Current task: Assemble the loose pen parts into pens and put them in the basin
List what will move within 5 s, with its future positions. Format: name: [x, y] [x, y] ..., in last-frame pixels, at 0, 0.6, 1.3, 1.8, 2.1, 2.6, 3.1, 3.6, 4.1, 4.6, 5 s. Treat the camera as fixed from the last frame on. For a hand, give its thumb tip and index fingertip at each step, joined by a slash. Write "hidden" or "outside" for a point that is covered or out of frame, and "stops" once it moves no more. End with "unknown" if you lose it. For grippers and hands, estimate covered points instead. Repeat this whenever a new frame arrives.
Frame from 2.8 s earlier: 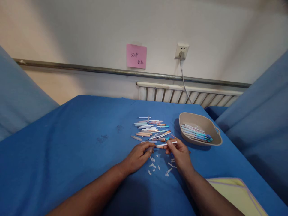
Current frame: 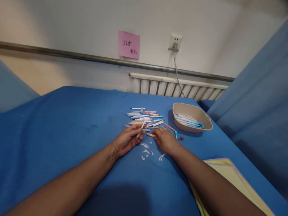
white pen refill: [142, 127] [150, 132] [146, 138] [147, 136] [148, 135] [150, 133] [145, 127] [146, 128] [147, 130] hidden hidden
translucent pen front barrel: [138, 135] [143, 136] [140, 140] [143, 141] [144, 140] [142, 135] [138, 131] [140, 131] [140, 132] [140, 141] [141, 142]
pink patterned pen barrel: [171, 128] [171, 128] [171, 128] [171, 128] [171, 128] [168, 126] [166, 125] [163, 123] [158, 127] [150, 139] [154, 139]
orange patterned pen barrel: [151, 135] [158, 129] [154, 136] [154, 138] [156, 136] [160, 131] [159, 136] [159, 136] [159, 136] hidden hidden
left hand: [143, 130]/[144, 126] [147, 137]/[150, 135] [149, 141]/[150, 140] [149, 143]/[152, 142] [148, 141]/[152, 142] [143, 137]/[145, 138] [140, 132]/[141, 131] [141, 133]/[143, 133] [142, 134]/[143, 134] [147, 143]/[150, 141] [149, 143]/[150, 143]
right hand: [155, 136]/[153, 136] [163, 126]/[161, 129] [156, 137]/[154, 136] [153, 140]/[152, 140] [156, 136]/[155, 137] [160, 130]/[160, 132] [170, 128]/[165, 124] [164, 124]/[164, 122] [163, 126]/[161, 128] [157, 136]/[153, 136] [155, 140]/[152, 140]

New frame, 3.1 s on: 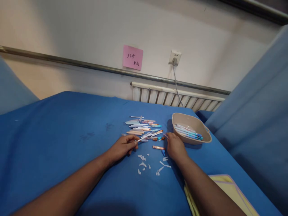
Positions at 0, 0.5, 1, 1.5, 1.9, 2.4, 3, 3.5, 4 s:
translucent pen front barrel: [137, 142] [139, 142] [139, 143] [138, 153] [139, 153] [140, 154] [140, 153] [144, 153] [144, 152]
pink patterned pen barrel: [165, 136] [163, 133] [158, 138] [149, 150] [153, 151] [150, 152] [153, 151] [156, 150] [157, 148]
left hand: [140, 142]/[140, 142] [140, 144]/[142, 144] [141, 145]/[142, 145] [146, 155]/[149, 153] [148, 156]/[148, 155] [148, 155]/[150, 156] [146, 155]/[149, 154] [148, 154]/[149, 156] [148, 154]/[150, 153]
right hand: [169, 139]/[165, 135] [164, 136]/[164, 133] [162, 137]/[161, 139] [156, 148]/[153, 148] [154, 152]/[151, 152] [154, 152]/[151, 153] [154, 153]/[153, 151] [153, 152]/[153, 148] [153, 150]/[155, 150]

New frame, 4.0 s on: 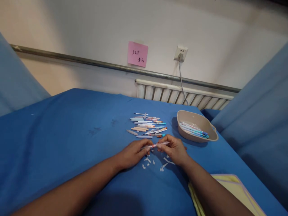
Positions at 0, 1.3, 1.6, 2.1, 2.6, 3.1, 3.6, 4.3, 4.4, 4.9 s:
pink patterned pen barrel: [161, 144] [156, 150] [161, 149] [159, 149] [157, 150] [160, 139] [158, 142] [153, 145] [151, 147] [156, 151]
left hand: [152, 149]/[154, 149] [155, 154]/[153, 150] [155, 153]/[152, 150] [154, 152]/[151, 153] [154, 153]/[152, 150] [151, 144]/[149, 148] [152, 144]/[148, 151] [148, 138]/[150, 147] [148, 140]/[151, 146] [152, 149]/[153, 145]
right hand: [158, 145]/[159, 146] [156, 148]/[156, 150] [158, 148]/[158, 146] [157, 147]/[157, 147] [160, 143]/[159, 145] [168, 135]/[160, 138] [163, 138]/[159, 140] [157, 151]/[152, 143] [155, 152]/[150, 145] [154, 153]/[153, 151]

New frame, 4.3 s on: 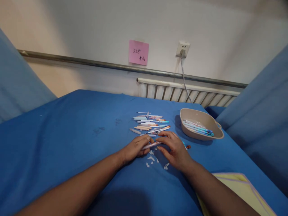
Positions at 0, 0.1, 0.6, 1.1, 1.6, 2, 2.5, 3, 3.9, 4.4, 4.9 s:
translucent pen front barrel: [147, 147] [146, 148] [152, 149] [154, 141] [166, 119] hidden hidden hidden hidden hidden hidden
pink patterned pen barrel: [156, 143] [154, 145] [160, 149] [163, 136] [175, 112] [196, 116] hidden hidden hidden hidden hidden
left hand: [151, 136]/[153, 146] [151, 138]/[154, 144] [155, 147]/[156, 143] [153, 142]/[154, 140] [170, 121]/[168, 122] [192, 115]/[192, 115] [190, 113]/[191, 113] [135, 131]/[135, 130] [147, 140]/[149, 137] [147, 142]/[148, 140] [143, 137]/[145, 136]
right hand: [160, 148]/[155, 141] [159, 150]/[153, 143] [157, 151]/[156, 149] [163, 137]/[162, 135] [167, 126]/[161, 131] [163, 136]/[157, 134] [163, 134]/[159, 134] [170, 131]/[168, 134] [165, 134]/[161, 130] [163, 138]/[162, 136] [163, 138]/[164, 138]

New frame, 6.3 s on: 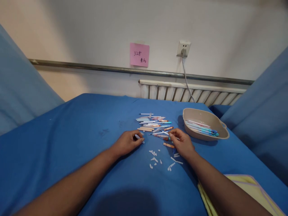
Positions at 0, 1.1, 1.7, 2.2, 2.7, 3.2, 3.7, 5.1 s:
orange patterned pen barrel: [169, 145] [169, 145] [169, 145] [169, 145] [169, 145] [169, 145] [169, 145] [165, 139]
pale blue pen front barrel: [139, 139] [144, 135] [150, 144] [154, 157] [156, 155] [147, 155] [147, 153] [152, 143]
white pen refill: [170, 136] [170, 134] [164, 144] [161, 154] [162, 151] [153, 142] [152, 140] [158, 140]
left hand: [144, 140]/[143, 140] [146, 135]/[151, 132] [151, 147]/[155, 146] [159, 159]/[159, 166] [159, 157]/[160, 162] [153, 145]/[157, 147] [152, 144]/[154, 144] [154, 146]/[156, 144]
right hand: [169, 134]/[169, 136] [170, 133]/[170, 136] [164, 144]/[162, 146] [155, 159]/[152, 145] [166, 147]/[156, 138] [169, 136]/[165, 136] [172, 133]/[169, 134] [166, 140]/[162, 140]

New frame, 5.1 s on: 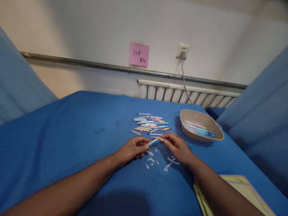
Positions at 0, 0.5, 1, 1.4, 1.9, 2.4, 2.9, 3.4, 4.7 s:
orange patterned pen barrel: [162, 140] [163, 142] [159, 148] [161, 150] [161, 153] [161, 150] [158, 143] stops
pale blue pen front barrel: [150, 143] [151, 146] [151, 150] [151, 152] [147, 153] [149, 151] [148, 145] [149, 146] [150, 148]
turquoise pen topper: [184, 145] [184, 145] [184, 145] [184, 145] [184, 145] [184, 145] [184, 145] hidden [169, 138]
left hand: [151, 146]/[153, 144] [152, 149]/[154, 147] [153, 153]/[157, 152] [154, 154]/[156, 152] [154, 154]/[155, 151] [154, 152]/[155, 151] [152, 148]/[155, 142] [153, 147]/[154, 148] [154, 151]/[155, 150]
right hand: [163, 141]/[160, 140] [164, 142]/[159, 141] [161, 147]/[158, 148] [159, 153]/[158, 153] [157, 156]/[161, 160] [156, 153]/[159, 155] [159, 146]/[159, 143] [183, 144]/[182, 143] [171, 140]/[169, 134]

